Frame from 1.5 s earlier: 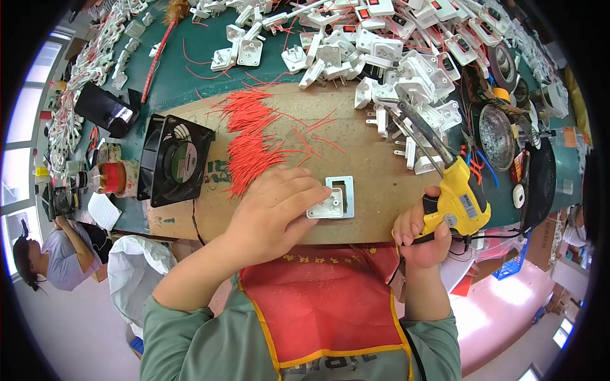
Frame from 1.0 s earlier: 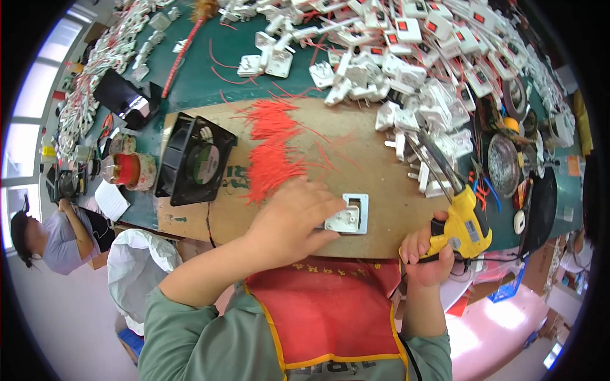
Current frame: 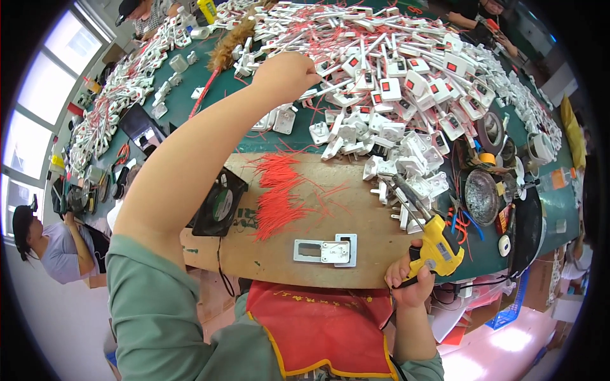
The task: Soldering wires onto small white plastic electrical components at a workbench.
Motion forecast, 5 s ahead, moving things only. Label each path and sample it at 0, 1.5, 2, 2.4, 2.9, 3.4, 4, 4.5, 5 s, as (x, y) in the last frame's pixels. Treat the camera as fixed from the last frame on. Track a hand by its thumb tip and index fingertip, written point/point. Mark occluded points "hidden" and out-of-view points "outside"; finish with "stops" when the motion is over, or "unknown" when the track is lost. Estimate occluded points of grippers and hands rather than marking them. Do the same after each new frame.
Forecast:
yellow soldering gun: (436, 240) (435, 241) (441, 238) (441, 237) (441, 240) (442, 242) (432, 271) (421, 291) (418, 292)
white switch housing with tube and wires: hidden (321, 173) (310, 247) (313, 246) (311, 245) (310, 245) (309, 239) stops
left hand: (317, 79)/(308, 77) (324, 163)/(317, 164) (301, 249)/(300, 238) (306, 248)/(304, 240) (299, 274)/(311, 267) (309, 282)/(316, 273) (328, 259)/(334, 251) stops
right hand: (426, 269)/(413, 240) (425, 272)/(412, 240) (432, 269)/(416, 237) (433, 269)/(417, 236) (433, 271)/(416, 239) (432, 273)/(415, 240) (420, 309)/(408, 268) (415, 327)/(405, 297) (411, 328)/(403, 297)

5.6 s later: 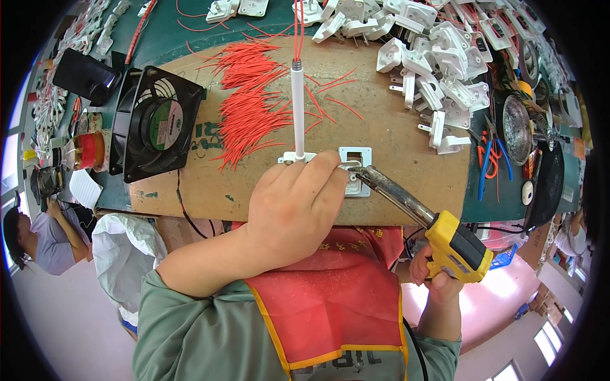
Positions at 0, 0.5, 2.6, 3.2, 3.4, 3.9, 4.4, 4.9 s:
yellow soldering gun: (446, 235) (446, 234) (471, 243) (465, 244) stops
left hand: (331, 184)/(338, 176) (331, 185)/(338, 177) (332, 184)/(338, 176) (331, 185)/(338, 176) (333, 196)/(337, 187) (281, 200)/(269, 185) (293, 204)/(287, 197) (312, 206)/(318, 194)
right hand: (441, 285)/(426, 247) (442, 283)/(425, 245) (454, 295)/(442, 235) (449, 292)/(437, 235) (450, 291)/(437, 234) (449, 288)/(435, 231) (448, 289)/(436, 233) (444, 291)/(432, 233)

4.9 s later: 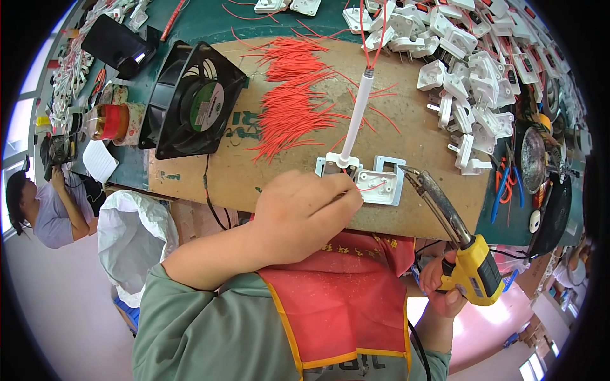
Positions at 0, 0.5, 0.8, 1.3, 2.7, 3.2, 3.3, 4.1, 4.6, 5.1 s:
yellow soldering gun: (474, 259) (470, 260) (459, 263) (439, 265) (440, 263) (450, 262) stops
left hand: (344, 208)/(353, 197) (333, 197)/(343, 189) (317, 177)/(321, 162) (329, 188)/(336, 179) unknown
right hand: (454, 303)/(447, 248) (451, 304)/(443, 250) (441, 307)/(434, 250) (419, 312)/(415, 255) (422, 304)/(414, 259) (434, 303)/(424, 255) (435, 303)/(424, 254) (434, 303)/(425, 256) (433, 302)/(426, 252) (431, 302)/(422, 261)

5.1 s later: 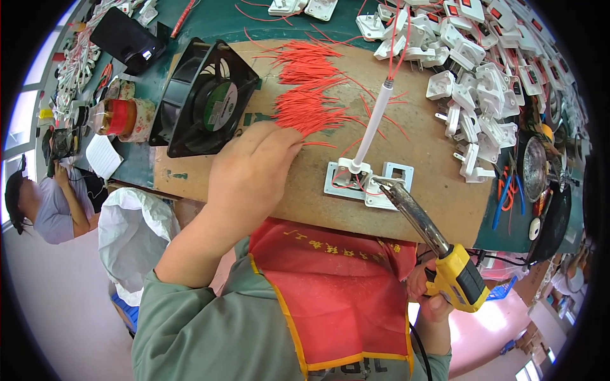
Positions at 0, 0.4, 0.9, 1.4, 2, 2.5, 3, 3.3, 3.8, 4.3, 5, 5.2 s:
yellow soldering gun: (453, 267) (438, 268) (436, 269) (440, 270) (427, 269) (433, 271) (431, 270) (430, 269) (433, 272) (445, 272) (453, 271) (453, 271)
short red wire: hidden hidden hidden hidden (334, 196) (346, 188) (342, 187) (343, 187) hidden hidden (343, 187) (342, 186)
left hand: (292, 150)/(297, 139) (294, 165)/(304, 156) (309, 184)/(320, 171) (316, 201)/(338, 183) (323, 201)/(331, 191) (337, 192)/(342, 188) (336, 194)/(341, 192) (337, 194)/(338, 192) unknown
right hand: (434, 306)/(425, 266) (414, 300)/(413, 291) (415, 307)/(414, 279) (423, 313)/(416, 262) (410, 301)/(408, 294) (413, 303)/(409, 291) (411, 301)/(408, 292) (410, 299)/(408, 291) (414, 302)/(409, 288) (426, 310)/(421, 274) (434, 310)/(432, 260) (436, 309)/(433, 260)

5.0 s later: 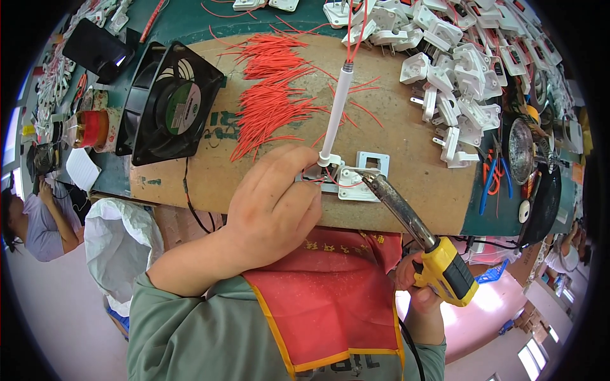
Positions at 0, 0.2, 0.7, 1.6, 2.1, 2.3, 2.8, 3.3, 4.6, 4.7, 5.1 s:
yellow soldering gun: (439, 260) (440, 259) (451, 262) (433, 276) stops
short red wire: (315, 180) (313, 180) (317, 184) (358, 189) stops
left hand: (308, 189)/(313, 186) (309, 190)/(311, 188) (301, 206)/(312, 198) (342, 190)/(345, 185) stops
right hand: (422, 302)/(416, 249) (424, 300)/(418, 249) (435, 300)/(427, 251) (409, 306)/(406, 285) (409, 303)/(413, 272) (408, 303)/(413, 271) (412, 305)/(411, 273) (412, 305)/(410, 273) (411, 306)/(409, 272) (412, 307)/(410, 269) (414, 303)/(413, 277)

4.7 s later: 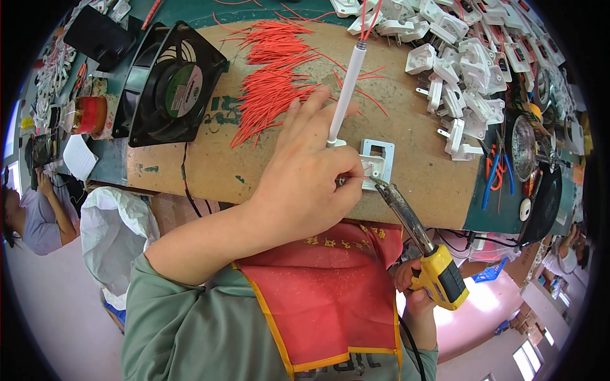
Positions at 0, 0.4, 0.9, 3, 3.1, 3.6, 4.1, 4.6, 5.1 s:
yellow soldering gun: (436, 266) (436, 266) (435, 267) (480, 197) (481, 195) (484, 194) (484, 194) stops
white plastic plug base: (368, 172) (368, 172) (368, 172) (368, 172) (368, 172) (365, 173) (288, 181) (122, 244) hidden
white switch housing with tube and wires: (334, 145) (334, 145) (334, 145) (334, 145) (334, 145) (336, 146) (194, 171) (103, 253) hidden
short red wire: (366, 177) (368, 178) (368, 178) (363, 178) (364, 178) (352, 177) (262, 188) hidden hidden
left hand: (348, 175)/(349, 173) (349, 176)/(350, 174) (349, 176)/(350, 174) (346, 179)/(347, 173) (348, 180)/(350, 171) (344, 191)/(361, 151) (279, 192)/(263, 143) (126, 248)/(114, 246) (316, 108)/(299, 84)
right hand: (415, 302)/(412, 263) (417, 298)/(416, 272) (416, 301)/(412, 257) (470, 234)/(448, 185) (472, 233)/(450, 184) (473, 232)/(452, 183) (475, 227)/(456, 182) (477, 223)/(453, 176) (472, 223)/(455, 179)

